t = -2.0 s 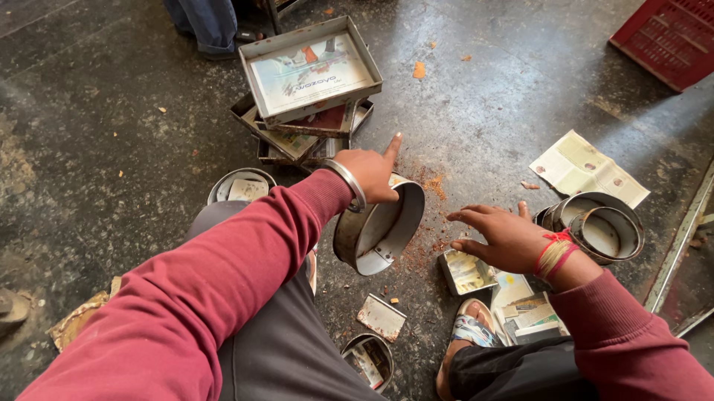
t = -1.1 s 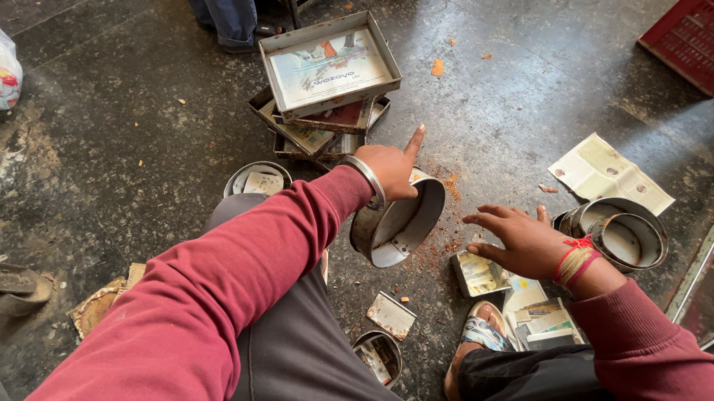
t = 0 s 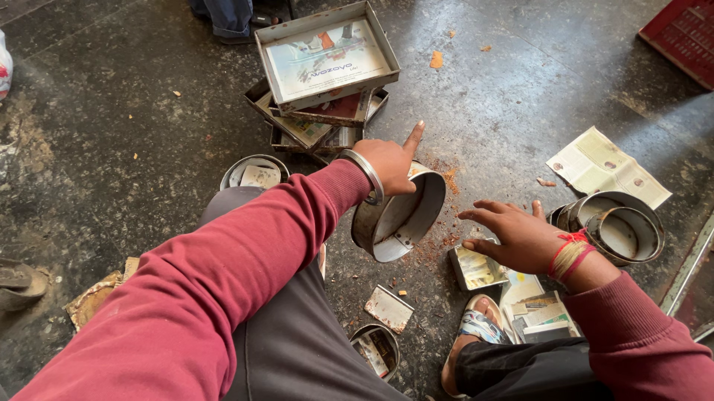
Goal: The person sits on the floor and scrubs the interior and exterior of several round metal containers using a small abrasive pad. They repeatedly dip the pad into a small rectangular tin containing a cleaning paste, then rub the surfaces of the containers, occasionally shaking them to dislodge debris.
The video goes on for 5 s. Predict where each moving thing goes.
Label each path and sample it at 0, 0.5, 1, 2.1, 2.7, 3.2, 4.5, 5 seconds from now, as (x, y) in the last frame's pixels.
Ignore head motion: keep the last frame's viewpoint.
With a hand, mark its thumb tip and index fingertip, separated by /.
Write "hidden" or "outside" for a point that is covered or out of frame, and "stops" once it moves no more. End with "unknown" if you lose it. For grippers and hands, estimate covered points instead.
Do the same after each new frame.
round metal cake pan: (399, 214) (402, 211) (403, 197) (391, 239) (400, 247) (397, 243) (397, 198) (436, 137)
flat metal scraper: (388, 310) (388, 310) (388, 310) (399, 311) (390, 310) (382, 310) (475, 229) (470, 170)
left hand: (410, 188)/(419, 120) (410, 186)/(414, 122) (399, 179)/(424, 125) (396, 216)/(431, 172) (404, 231)/(438, 192) (396, 222)/(434, 187) (404, 154)/(418, 117) (410, 97)/(394, 100)
right hand: (469, 246)/(459, 218) (468, 246)/(459, 215) (516, 221)/(516, 198) (401, 319)/(415, 300) (386, 324)/(401, 305) (379, 317)/(398, 294) (477, 221)/(489, 217) (488, 157)/(478, 151)

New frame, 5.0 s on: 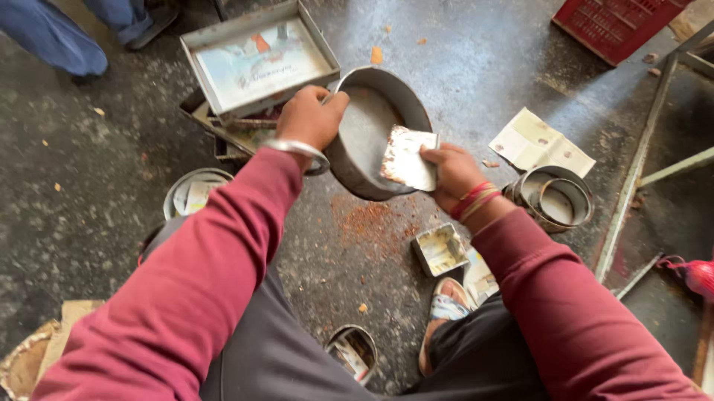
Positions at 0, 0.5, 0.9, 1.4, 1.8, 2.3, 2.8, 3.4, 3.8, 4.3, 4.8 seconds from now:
round metal cake pan: (374, 131) (410, 143) (406, 148) (406, 156) (397, 169) (409, 152) (415, 164) (409, 134) (395, 144) (375, 179) (356, 195)
flat metal scraper: (409, 158) (423, 129) (418, 131) (411, 144) (413, 165) (425, 149) (412, 157) (373, 148) (348, 145) (331, 194) (321, 227)
left hand: (342, 96)/(328, 101) (404, 176)/(364, 133) (400, 176)/(361, 138) (396, 174)/(360, 141) (375, 148)/(334, 123) (408, 174)/(385, 109) (390, 152)/(382, 83) (372, 83)/(389, 63) (373, 87)/(398, 75) (379, 120)/(395, 112) (374, 135)/(387, 131)
right hand: (424, 143)/(414, 140) (439, 121)/(431, 128) (435, 118)/(427, 127) (419, 115)/(415, 117) (421, 152)/(429, 143) (440, 135)/(454, 134) (410, 120)/(426, 96) (376, 132)/(391, 120) (355, 150)/(370, 138) (332, 196)/(339, 183) (327, 223)/(328, 208)

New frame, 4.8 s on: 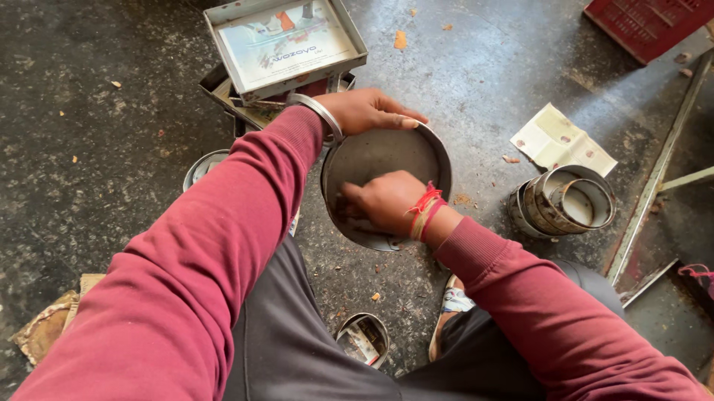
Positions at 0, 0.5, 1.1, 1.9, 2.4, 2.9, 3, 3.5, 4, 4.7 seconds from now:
round metal cake pan: (387, 182) (409, 167) (430, 147) (396, 148) (380, 131) (385, 150) (378, 149) (367, 110) (365, 110) (369, 100)
flat metal scraper: (350, 212) (366, 193) (399, 152) (380, 160) (369, 164) (498, 92) (505, 98) (451, 150) (477, 123) (484, 120)
left hand: (412, 123)/(423, 120) (423, 114)/(437, 98) (424, 94)/(437, 77) (400, 103)/(417, 82) (380, 83)/(379, 70) (388, 95)/(383, 91) (383, 98)/(386, 90) (340, 51)/(347, 58) (345, 44)/(362, 43) (340, 30)/(360, 18)
right hand: (357, 208)/(360, 192) (369, 187)/(379, 175) (402, 137)/(417, 128) (363, 186)/(357, 174) (373, 166)/(361, 157) (517, 71)/(513, 67) (514, 76)/(510, 73) (455, 146)/(450, 135) (477, 114)/(478, 101) (491, 92)/(501, 80)

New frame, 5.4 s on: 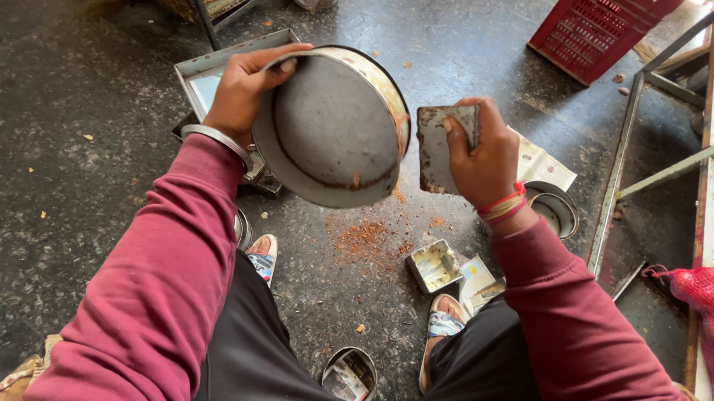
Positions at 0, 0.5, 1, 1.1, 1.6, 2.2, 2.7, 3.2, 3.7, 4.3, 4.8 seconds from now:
round metal cake pan: (331, 126) (325, 123) (329, 132) (329, 133) (335, 165) (331, 157) (336, 193) (336, 163) (341, 161) (342, 180) (344, 157)
flat metal scraper: (445, 148) (430, 156) (431, 163) (431, 165) (427, 163) (430, 171) (427, 182) (423, 176) (428, 171) (427, 176) (442, 154)
left hand: (294, 67)/(308, 52) (289, 68)/(300, 50) (296, 73)/(309, 60) (297, 76)/(310, 63) (323, 114)/(336, 95) (308, 100)/(325, 84) (337, 137)/(351, 124) (325, 110)/(337, 97) (325, 104)/(329, 99) (342, 124)/(329, 128) (330, 100)/(325, 96)
right hand: (450, 119)/(458, 107) (431, 131)/(438, 118) (434, 131)/(442, 122) (433, 131)/(442, 123) (432, 127)/(441, 125) (414, 154)/(441, 125) (403, 168)/(435, 140) (409, 162)/(442, 133) (412, 156)/(442, 133) (411, 152)/(443, 133) (436, 124)/(459, 115)

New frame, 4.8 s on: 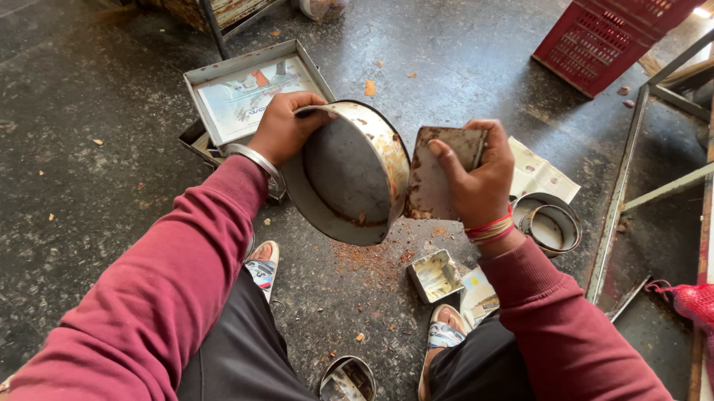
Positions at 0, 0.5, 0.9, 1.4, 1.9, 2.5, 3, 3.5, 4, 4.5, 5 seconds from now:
round metal cake pan: (346, 173) (347, 207) (341, 189) (335, 201) (341, 184) (346, 222) (345, 233) (348, 109) (366, 117) (385, 126) (316, 207)
flat metal scraper: (442, 174) (426, 183) (430, 187) (402, 186) (398, 200) (419, 208) (411, 218) (460, 158) (494, 131) (449, 168) (389, 329)
left hand: (332, 116)/(328, 112) (355, 160)/(356, 139) (347, 150)/(345, 125) (357, 159)/(358, 138) (330, 137)/(345, 132) (353, 172)/(396, 112) (383, 197)/(423, 132) (312, 99)/(306, 80) (316, 95)/(316, 63) (325, 119)/(330, 108) (313, 164)/(314, 162)
right hand: (436, 144)/(460, 135) (420, 152)/(445, 140) (419, 163)/(447, 146) (387, 159)/(416, 141) (380, 192)/(398, 164) (404, 184)/(416, 164) (388, 198)/(399, 172) (469, 143)/(469, 129) (499, 109)/(503, 112) (457, 148)/(453, 144) (391, 326)/(394, 320)

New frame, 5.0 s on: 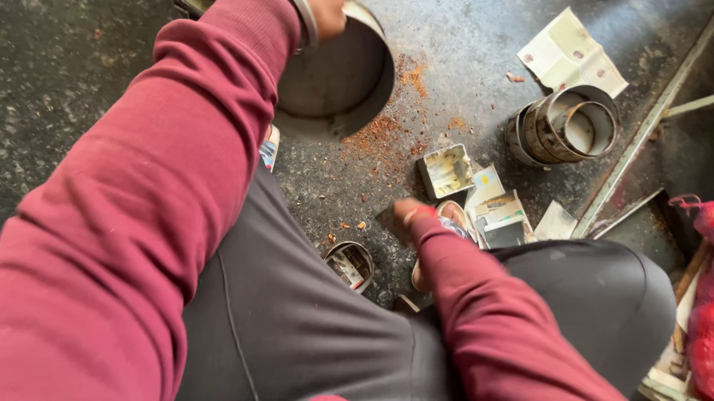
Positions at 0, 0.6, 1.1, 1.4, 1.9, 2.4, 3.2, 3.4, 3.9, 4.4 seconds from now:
round metal cake pan: (332, 76) (371, 70) (362, 75) (358, 73) (438, 36) (429, 40) (397, 81) (399, 84) (393, 86) (435, 84)
flat metal scraper: (393, 221) (378, 234) stops
small rectangular tin of paste: (447, 170) (438, 157) (446, 159) (443, 165) (443, 165) (443, 165) (447, 158) (461, 163) stops
left hand: (332, 10)/(333, 9) (366, 33)/(366, 15) (358, 32)/(371, 15) (367, 14)/(361, 5) outside outside (441, 40)/(426, 22) (433, 46)/(421, 24) (432, 33)/(413, 14) (446, 4)/outside
right hand: (397, 218)/(399, 213) (417, 161)/(447, 151) (423, 153)/(433, 148) (464, 104)/(458, 101) (595, 19)/outside (565, 55)/(559, 44) (466, 181)/(462, 142) (465, 178)/(466, 151) (510, 90)/(513, 88) (549, 77)/(577, 12)

